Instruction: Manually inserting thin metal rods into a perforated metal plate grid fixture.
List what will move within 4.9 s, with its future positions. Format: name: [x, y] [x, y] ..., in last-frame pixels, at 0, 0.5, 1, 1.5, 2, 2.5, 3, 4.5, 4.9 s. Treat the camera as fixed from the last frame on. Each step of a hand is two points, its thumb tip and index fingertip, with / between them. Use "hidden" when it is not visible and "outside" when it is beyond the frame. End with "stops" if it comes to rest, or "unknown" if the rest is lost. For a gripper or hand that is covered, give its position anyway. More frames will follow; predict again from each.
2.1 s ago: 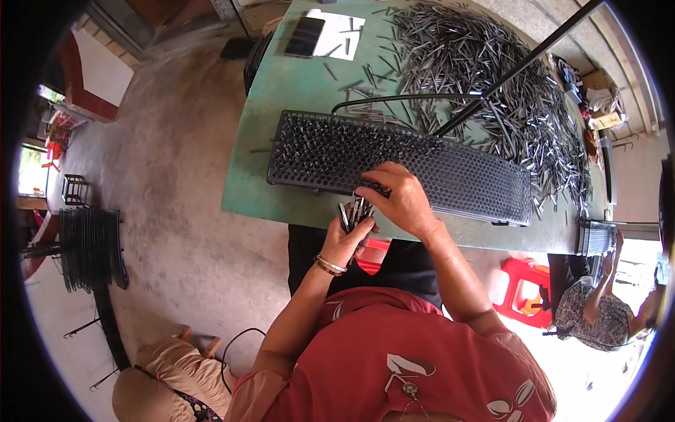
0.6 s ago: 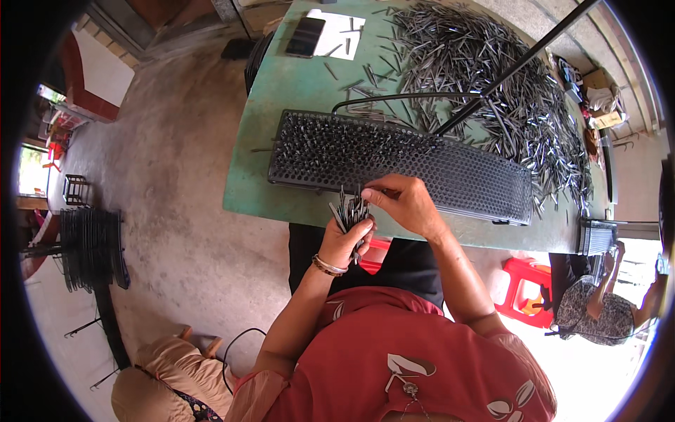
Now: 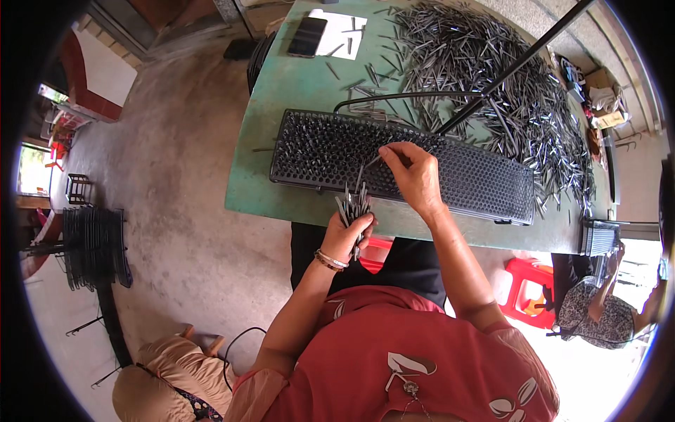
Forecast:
bundle of thin metal rods: [353, 208] [348, 217] [339, 227] [353, 211] [346, 217] [344, 219] [343, 218] [348, 220] [353, 220]
left hand: [368, 216]/[369, 207] [363, 225]/[368, 222] [351, 232]/[356, 222] [366, 220]/[369, 225] [360, 224]/[364, 226] [358, 224]/[362, 227] [357, 225]/[361, 228] [363, 228]/[365, 230] [367, 228]/[369, 229]
right hand: [384, 152]/[387, 149] [370, 177]/[363, 165] [365, 201]/[355, 187] [364, 162]/[362, 148] [364, 173]/[362, 161] [368, 169]/[367, 165] [350, 165]/[349, 156] [347, 175]/[342, 160] [349, 174]/[337, 162]

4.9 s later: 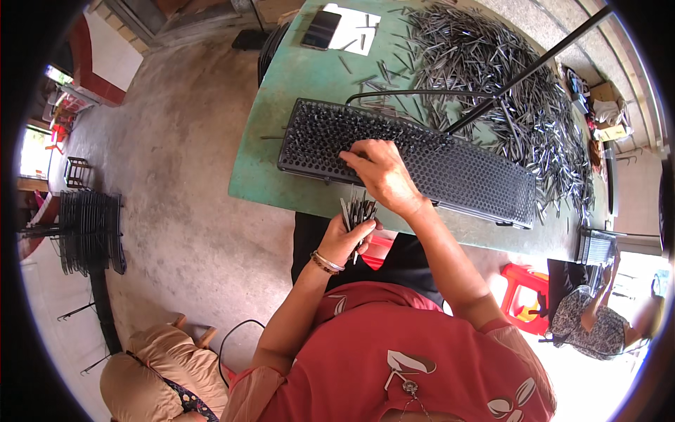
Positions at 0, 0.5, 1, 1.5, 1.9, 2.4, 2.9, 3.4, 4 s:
bundle of thin metal rods: [359, 213] [357, 216] [378, 213] [379, 216] [379, 212] [380, 214] [378, 211] stops
thin metal rod: hidden [354, 198] [401, 165] hidden hidden hidden hidden hidden hidden
left hand: [372, 222]/[374, 223] [375, 228]/[376, 229] [393, 225]/[392, 228] [394, 228]/[392, 230] [393, 224]/[394, 225] [393, 226]/[393, 232] [392, 223]/[395, 218] [388, 218]/[391, 220] [389, 222]/[391, 224]
right hand: [358, 166]/[348, 153] [361, 184]/[363, 179] [412, 155]/[412, 151] [404, 152]/[404, 144] [395, 158]/[395, 149] [397, 156]/[397, 142] [401, 156]/[402, 147] [392, 160]/[400, 157] [399, 155]/[403, 150]

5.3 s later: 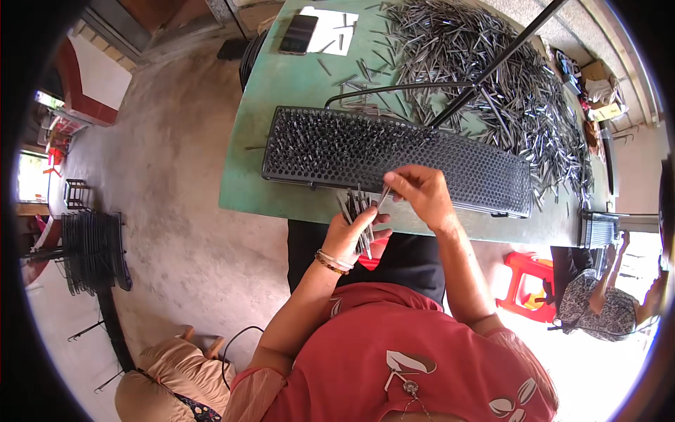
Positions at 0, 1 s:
right hand: [387, 180]/[388, 181] [372, 156]/[373, 148]

